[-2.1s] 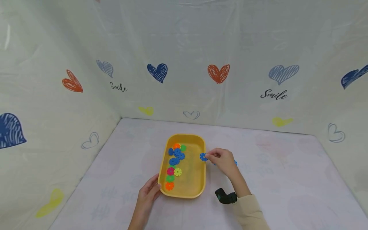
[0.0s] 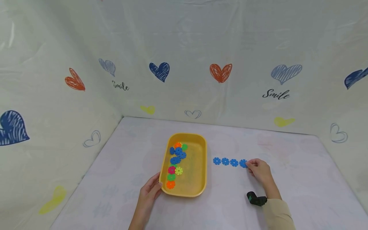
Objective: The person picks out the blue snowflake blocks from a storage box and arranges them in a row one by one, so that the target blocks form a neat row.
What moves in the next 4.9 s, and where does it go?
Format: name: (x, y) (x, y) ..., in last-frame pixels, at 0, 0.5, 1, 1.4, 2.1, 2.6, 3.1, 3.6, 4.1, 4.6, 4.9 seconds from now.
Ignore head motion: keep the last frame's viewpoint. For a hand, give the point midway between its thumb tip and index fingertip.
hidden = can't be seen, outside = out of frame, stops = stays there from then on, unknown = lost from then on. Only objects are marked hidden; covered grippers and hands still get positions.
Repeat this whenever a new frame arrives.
right hand: (248, 166) (248, 167) (248, 167) (248, 168) (246, 161) (222, 148) (198, 148) (183, 152) (180, 154) (179, 157) (179, 157)

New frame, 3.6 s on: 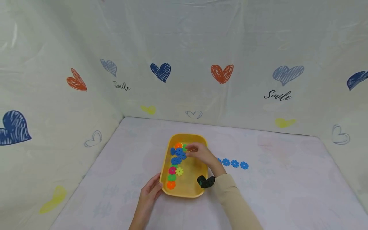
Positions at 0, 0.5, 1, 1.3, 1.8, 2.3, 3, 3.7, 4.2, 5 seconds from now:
blue snowflake block: (183, 156) (183, 156) (183, 156) (183, 156) (183, 155) (182, 155) (192, 150) (219, 153) (236, 157) (255, 166)
right hand: (184, 152) (181, 154) (180, 158) (180, 158) (181, 157) (182, 155) (192, 149) (220, 153) (237, 157) (257, 166)

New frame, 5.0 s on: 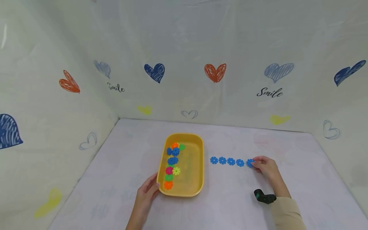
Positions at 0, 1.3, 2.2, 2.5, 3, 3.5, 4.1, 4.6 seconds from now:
right hand: (253, 163) (252, 165) (253, 165) (253, 160) (231, 147) (196, 149) (177, 157) (171, 160)

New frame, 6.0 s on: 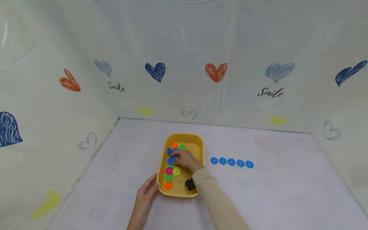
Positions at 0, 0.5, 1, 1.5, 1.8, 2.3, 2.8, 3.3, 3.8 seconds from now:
blue snowflake block: (174, 160) (174, 159) (175, 157) (174, 159) (178, 158) (197, 157) (219, 157) (240, 160) (253, 163)
right hand: (169, 162) (169, 162) (171, 161) (174, 160) (177, 157) (197, 157) (221, 158) (242, 161) (256, 165)

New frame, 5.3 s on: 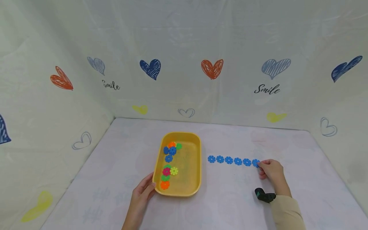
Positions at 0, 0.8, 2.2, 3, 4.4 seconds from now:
right hand: (261, 167) (262, 166) (205, 154) (174, 154) (170, 151)

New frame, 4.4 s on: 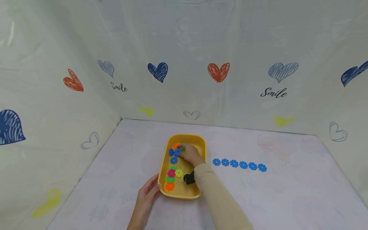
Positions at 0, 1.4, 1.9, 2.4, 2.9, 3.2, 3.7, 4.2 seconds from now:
blue snowflake block: (178, 152) (179, 153) (179, 151) (198, 152) (222, 154) (235, 157) (253, 164) (265, 167)
right hand: (176, 152) (178, 154) (179, 151) (199, 152) (225, 155) (238, 158) (257, 165) (270, 169)

